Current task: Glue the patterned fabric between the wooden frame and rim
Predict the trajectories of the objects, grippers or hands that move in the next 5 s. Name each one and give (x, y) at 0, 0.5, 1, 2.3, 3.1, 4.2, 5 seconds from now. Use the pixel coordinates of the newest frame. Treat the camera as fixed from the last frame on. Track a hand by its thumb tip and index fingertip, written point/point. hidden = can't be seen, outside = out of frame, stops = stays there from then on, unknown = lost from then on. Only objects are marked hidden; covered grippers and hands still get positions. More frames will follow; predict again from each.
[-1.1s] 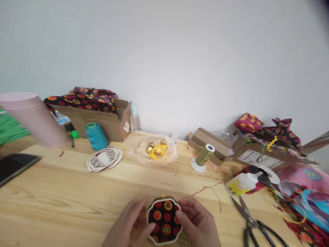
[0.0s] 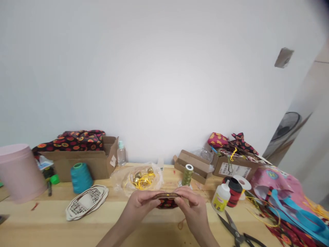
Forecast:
wooden-framed patterned fabric ornament: (167, 200) (166, 201) (163, 191) (162, 205) (160, 208) (161, 208) (160, 214)
left hand: (162, 201)/(167, 194) (167, 188)/(168, 184) (153, 182)/(158, 178) (152, 189)/(153, 183) (150, 206)/(155, 202) (154, 204)/(159, 196) (156, 205)/(155, 209)
right hand: (175, 198)/(172, 197) (173, 191)/(170, 187) (172, 200)/(168, 201) (173, 208)/(170, 209) (172, 210)/(168, 209) (171, 206)/(170, 209) (171, 201)/(176, 212)

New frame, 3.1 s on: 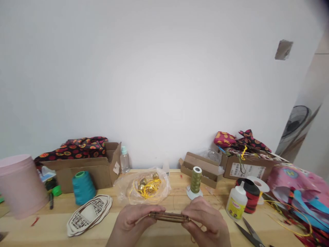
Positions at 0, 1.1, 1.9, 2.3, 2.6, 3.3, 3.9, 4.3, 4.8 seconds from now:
wooden-framed patterned fabric ornament: (169, 217) (170, 217) (170, 224) (168, 223) (168, 231) (178, 214) (176, 225) (175, 226) (170, 226)
left hand: (158, 214)/(163, 210) (162, 212)/(167, 203) (164, 214)/(164, 218) (163, 210)/(166, 216) (166, 218)/(167, 219) (173, 219)/(175, 221) (166, 220)/(168, 196) (168, 220)/(171, 197) (163, 215)/(167, 204)
right hand: (183, 219)/(179, 218) (181, 214)/(180, 218) (181, 208)/(187, 221) (179, 209)/(184, 221) (178, 209)/(175, 218) (189, 200)/(186, 213) (189, 208)/(184, 195) (183, 204)/(176, 200) (181, 243)/(173, 205)

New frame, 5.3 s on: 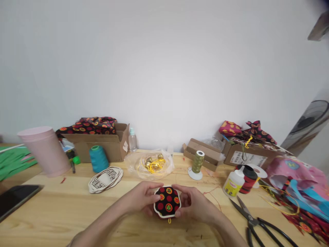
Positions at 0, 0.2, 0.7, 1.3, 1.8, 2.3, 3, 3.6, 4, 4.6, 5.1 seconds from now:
wooden-framed patterned fabric ornament: (167, 202) (163, 208) stops
left hand: (164, 197)/(166, 185) (158, 203)/(161, 189) (154, 222)/(156, 191) (154, 222)/(156, 191) (154, 221)/(156, 192) (155, 218)/(157, 191) (154, 220)/(157, 191) (153, 216)/(157, 190) (152, 211)/(157, 191) (153, 212)/(158, 190) unknown
right hand: (174, 219)/(169, 189) (172, 223)/(168, 195) (172, 211)/(166, 194) (171, 213)/(167, 197) (171, 212)/(165, 195) (165, 225)/(167, 197) (166, 224)/(169, 199) (166, 222)/(167, 199) (166, 222)/(167, 197) (167, 220)/(169, 199) (165, 221)/(168, 200)

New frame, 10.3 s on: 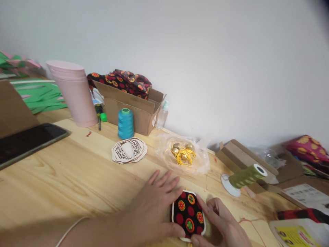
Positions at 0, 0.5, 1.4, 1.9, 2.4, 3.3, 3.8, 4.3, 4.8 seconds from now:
right hand: (194, 234)/(193, 196) (195, 235)/(194, 195) (194, 235)/(193, 195) (191, 236)/(193, 194) (189, 237)/(194, 194) (190, 236)/(194, 195) (192, 236)/(193, 195) (198, 228)/(194, 199) (206, 214)/(197, 206)

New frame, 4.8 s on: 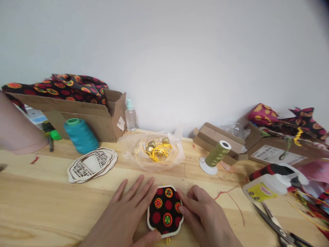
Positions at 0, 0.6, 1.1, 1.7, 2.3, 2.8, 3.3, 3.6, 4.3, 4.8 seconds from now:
wooden-framed patterned fabric ornament: (166, 211) (165, 211) (165, 211) (165, 213) (186, 201) (207, 201) (207, 201) (208, 203) (201, 215) (194, 206)
left hand: (153, 229)/(159, 187) (158, 228)/(159, 188) (154, 218)/(160, 188) (148, 242)/(156, 189) (173, 195)/(183, 183) (196, 192)/(203, 188) (191, 206)/(194, 188) (189, 209)/(193, 189) (203, 246)/(209, 206) (181, 214)/(197, 201)
right hand: (183, 205)/(175, 200) (167, 230)/(176, 190) outside/(170, 186) (170, 237)/(170, 197) (206, 194)/(197, 178) (228, 197)/(215, 175) (205, 184)/(194, 178) (204, 186)/(194, 181) (217, 198)/(207, 179) (219, 202)/(213, 182)

